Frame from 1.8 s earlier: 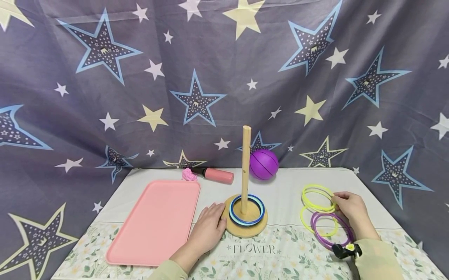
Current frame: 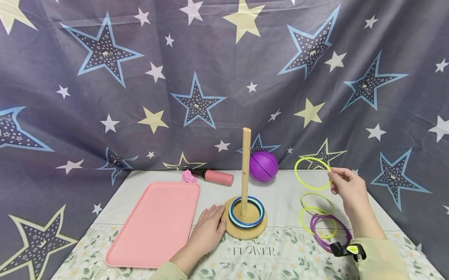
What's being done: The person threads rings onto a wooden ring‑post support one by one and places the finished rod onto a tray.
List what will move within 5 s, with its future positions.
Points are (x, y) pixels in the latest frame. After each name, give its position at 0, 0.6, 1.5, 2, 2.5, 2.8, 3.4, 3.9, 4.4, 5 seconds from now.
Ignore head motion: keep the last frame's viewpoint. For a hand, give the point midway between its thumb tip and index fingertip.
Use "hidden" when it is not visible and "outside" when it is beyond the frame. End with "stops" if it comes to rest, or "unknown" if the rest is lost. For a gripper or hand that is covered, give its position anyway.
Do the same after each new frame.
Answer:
yellow plastic ring: (313, 173) (304, 162) (283, 141) (265, 138) (254, 141) (251, 145) (249, 157) (248, 168) (248, 179) (247, 188)
right hand: (322, 170) (313, 158) (292, 136) (275, 132) (265, 135) (261, 140) (259, 151) (257, 162) (257, 172) (254, 180)

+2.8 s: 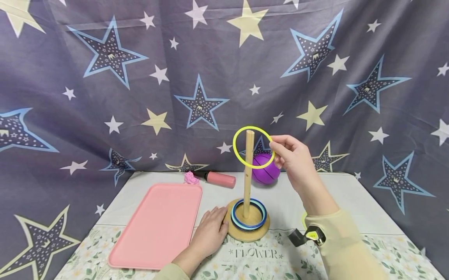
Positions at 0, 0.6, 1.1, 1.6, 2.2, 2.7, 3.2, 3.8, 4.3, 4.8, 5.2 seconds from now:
yellow plastic ring: (254, 147) (252, 159) (251, 169) (250, 181) (249, 189) (249, 198) (249, 205) (249, 208) stops
right hand: (264, 142) (262, 153) (260, 164) (260, 174) (257, 181) (256, 188) (255, 194) (255, 197) (256, 199) stops

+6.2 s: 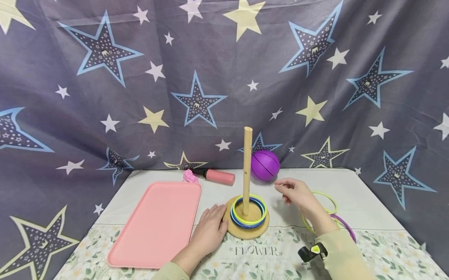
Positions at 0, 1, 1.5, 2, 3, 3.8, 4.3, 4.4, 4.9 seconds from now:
purple plastic ring: (338, 233) (338, 233) (338, 233) (338, 233) (336, 234) (337, 231) (336, 229) (336, 228) (335, 223)
right hand: (270, 184) (311, 191) (328, 202) (338, 211) (335, 219) (337, 219) (337, 218) (337, 217) (335, 213)

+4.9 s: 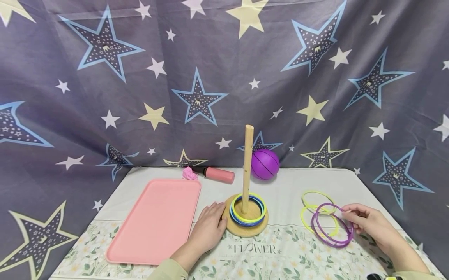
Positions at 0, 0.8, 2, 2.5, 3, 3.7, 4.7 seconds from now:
purple plastic ring: (334, 222) (327, 205) (293, 161) (277, 150) (263, 144) (251, 142) (250, 155)
right hand: (334, 212) (330, 193) (297, 149) (283, 137) (270, 132) (261, 133) (260, 148)

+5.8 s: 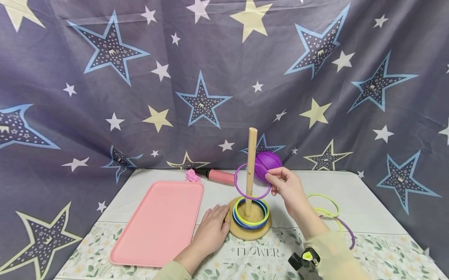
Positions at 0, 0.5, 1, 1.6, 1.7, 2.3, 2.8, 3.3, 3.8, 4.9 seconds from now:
purple plastic ring: (253, 181) (252, 191) (253, 199) (252, 205) (252, 205) stops
right hand: (261, 174) (260, 184) (260, 191) (259, 196) (259, 197) (259, 200) (259, 201) (258, 200) (264, 196) (300, 194)

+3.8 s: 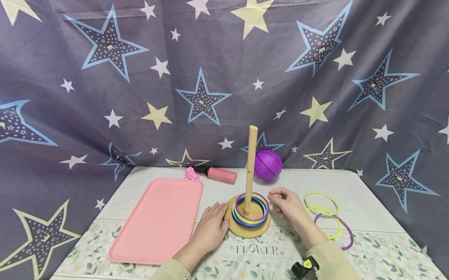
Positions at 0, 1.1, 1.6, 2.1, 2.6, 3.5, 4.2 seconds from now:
right hand: (264, 195) (300, 192) (319, 197) (329, 205) (334, 210) (334, 215) (329, 218)

